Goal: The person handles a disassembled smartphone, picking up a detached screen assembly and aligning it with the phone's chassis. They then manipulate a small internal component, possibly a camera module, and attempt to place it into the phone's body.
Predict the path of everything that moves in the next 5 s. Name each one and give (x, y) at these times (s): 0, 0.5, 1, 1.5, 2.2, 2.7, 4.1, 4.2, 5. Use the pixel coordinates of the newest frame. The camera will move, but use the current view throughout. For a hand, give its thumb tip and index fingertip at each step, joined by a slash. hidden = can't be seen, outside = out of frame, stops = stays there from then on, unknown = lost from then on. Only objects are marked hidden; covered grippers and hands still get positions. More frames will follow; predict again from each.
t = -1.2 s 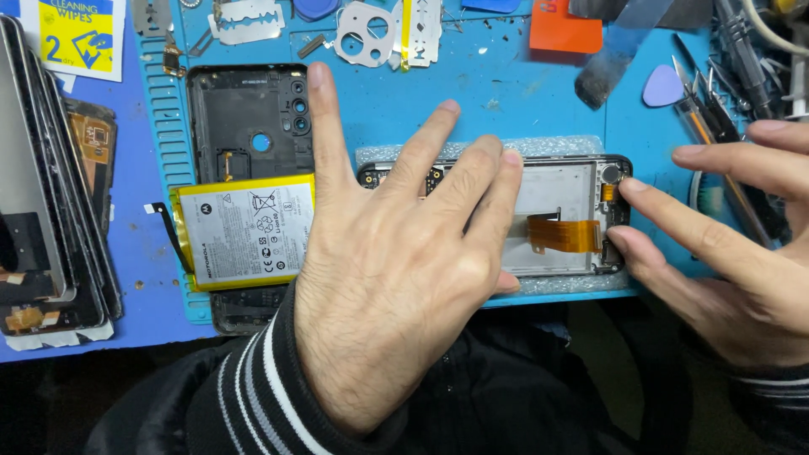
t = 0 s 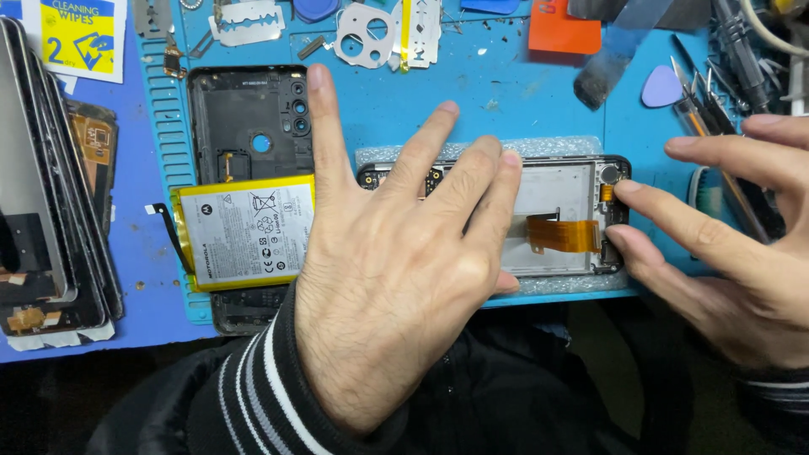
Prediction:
right hand: (625, 229)/(632, 184) (622, 231)/(632, 188) (617, 218)/(632, 179) (620, 217)/(628, 166) (616, 213)/(614, 152) (623, 214)/(628, 156) (613, 223)/(628, 150) (615, 227)/(628, 146) (621, 213)/(630, 150)

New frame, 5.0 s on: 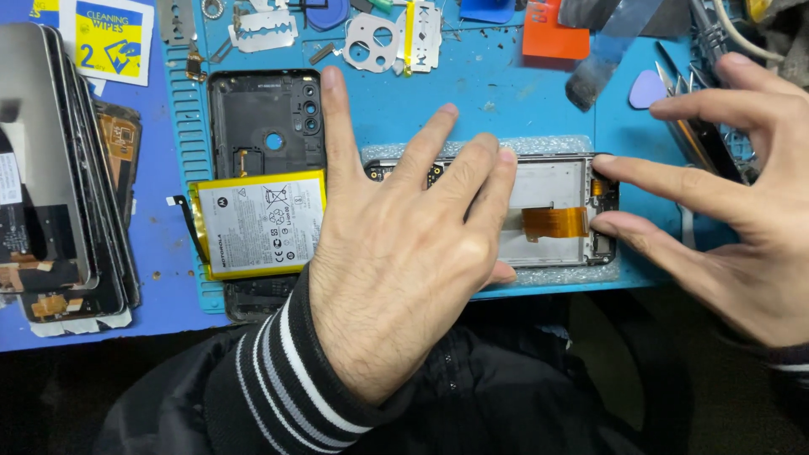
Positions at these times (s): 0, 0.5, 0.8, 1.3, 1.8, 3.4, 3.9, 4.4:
left hand: (507, 278)/(504, 147) (510, 278)/(506, 148) (511, 283)/(500, 156) (529, 265)/(497, 175) (540, 277)/(508, 170) (474, 363)/(512, 340) unknown
right hand: (607, 211)/(612, 151) (610, 208)/(614, 165) (614, 214)/(620, 163) (641, 214)/(649, 151) unknown

